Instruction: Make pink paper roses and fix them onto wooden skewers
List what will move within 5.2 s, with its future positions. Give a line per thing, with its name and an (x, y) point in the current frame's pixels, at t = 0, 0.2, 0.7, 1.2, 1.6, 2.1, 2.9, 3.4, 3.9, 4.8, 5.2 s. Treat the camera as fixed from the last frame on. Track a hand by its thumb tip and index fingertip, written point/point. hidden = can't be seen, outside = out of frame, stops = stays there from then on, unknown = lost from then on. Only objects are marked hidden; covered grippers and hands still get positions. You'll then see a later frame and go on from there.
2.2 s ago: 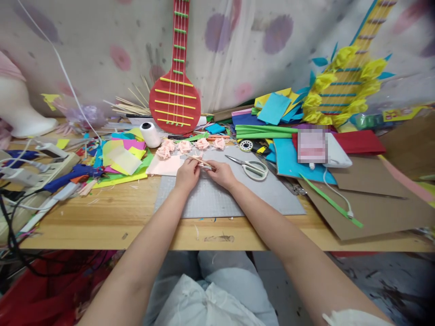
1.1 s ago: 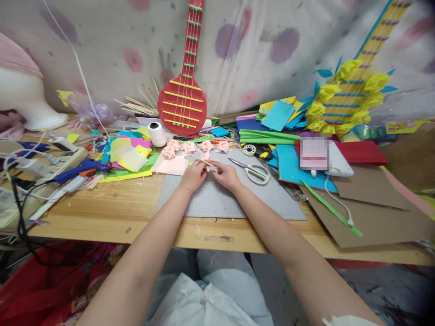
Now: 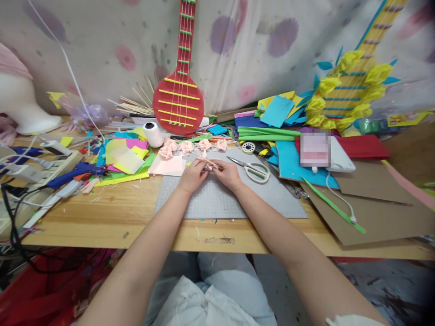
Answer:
folded pink paper flower: (209, 167) (209, 167) (206, 168) (205, 168) (204, 166) (203, 164) (207, 163) (206, 162) (206, 158) (200, 160) (202, 159)
wooden skewer: (208, 162) (207, 162) (205, 162) (205, 162) (207, 164) (208, 160) (215, 159) (210, 158) (200, 165) (208, 158) (195, 168)
left hand: (207, 171)/(210, 165) (206, 170)/(209, 164) (202, 169)/(204, 164) (201, 169)/(204, 168) (200, 166)/(202, 169) (199, 164)/(198, 160) (201, 171)/(203, 167) (202, 168)/(203, 170) (198, 160)/(202, 165) (198, 162)/(193, 166) (197, 161)/(195, 163)
right hand: (212, 168)/(206, 162) (213, 169)/(207, 162) (211, 170)/(205, 163) (211, 169)/(206, 167) (208, 169)/(206, 170) (209, 166)/(208, 168) (212, 162)/(212, 165) (211, 165)/(209, 166) (208, 170)/(201, 165) (211, 165)/(210, 166) (202, 173)/(204, 176)

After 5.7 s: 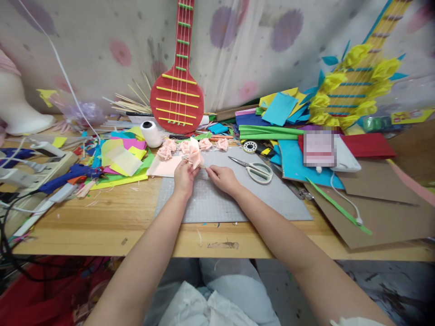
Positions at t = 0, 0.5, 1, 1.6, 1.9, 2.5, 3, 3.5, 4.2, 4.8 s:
folded pink paper flower: (194, 157) (195, 167) (199, 170) (206, 160) (205, 161) (211, 160) (211, 162) (210, 163) (197, 166) (195, 166)
wooden skewer: (203, 167) (206, 167) (208, 174) (207, 176) (203, 172) (202, 166) (203, 167) (203, 169) (205, 173) (204, 173)
left hand: (193, 162)/(194, 158) (196, 161)/(199, 159) (199, 164)/(199, 164) (202, 164)/(200, 165) (199, 163)/(198, 164) (202, 166)/(202, 163) (202, 165)/(204, 162) (202, 162)/(202, 162) (197, 161)/(193, 160) (195, 161)/(189, 162)
right hand: (207, 169)/(208, 177) (209, 166)/(211, 178) (205, 172)/(205, 156) (211, 162)/(207, 164) (204, 172)/(201, 168) (208, 168)/(208, 167) (208, 166)/(208, 166) (205, 169)/(206, 170) (202, 175)/(206, 175) (201, 175)/(205, 175)

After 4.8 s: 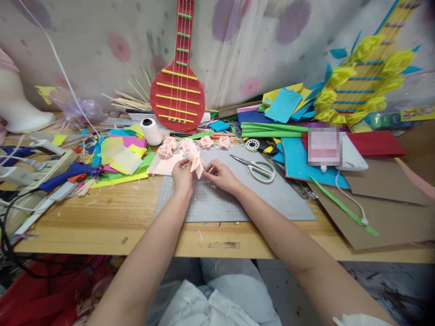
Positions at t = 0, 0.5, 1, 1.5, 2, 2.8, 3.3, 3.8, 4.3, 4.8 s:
wooden skewer: (205, 172) (206, 169) (206, 166) (210, 172) (216, 178) (206, 162) stops
left hand: (196, 159)/(190, 160) (197, 160)/(193, 162) (198, 160)/(193, 161) (201, 160)/(198, 161) (201, 160)/(197, 161) (196, 158)/(194, 160) (199, 163)/(195, 164) stops
right hand: (202, 174)/(206, 174) (205, 170)/(209, 174) (208, 168)/(207, 173) (205, 168)/(211, 162) (210, 165)/(213, 160) (211, 167)/(212, 171) (212, 166)/(213, 171) (214, 166)/(214, 171) (213, 166)/(213, 172) (210, 168)/(213, 172)

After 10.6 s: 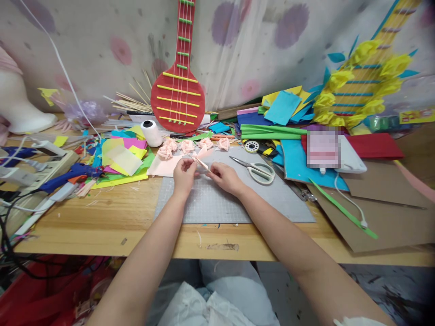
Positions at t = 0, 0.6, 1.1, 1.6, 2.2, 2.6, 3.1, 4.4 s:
folded pink paper flower: (198, 158) (198, 159) (198, 159) (201, 161) (202, 163) (199, 160) (200, 160) (202, 168)
wooden skewer: (203, 165) (202, 168) (203, 169) (205, 166) (205, 166) (203, 168) (202, 169) (211, 161)

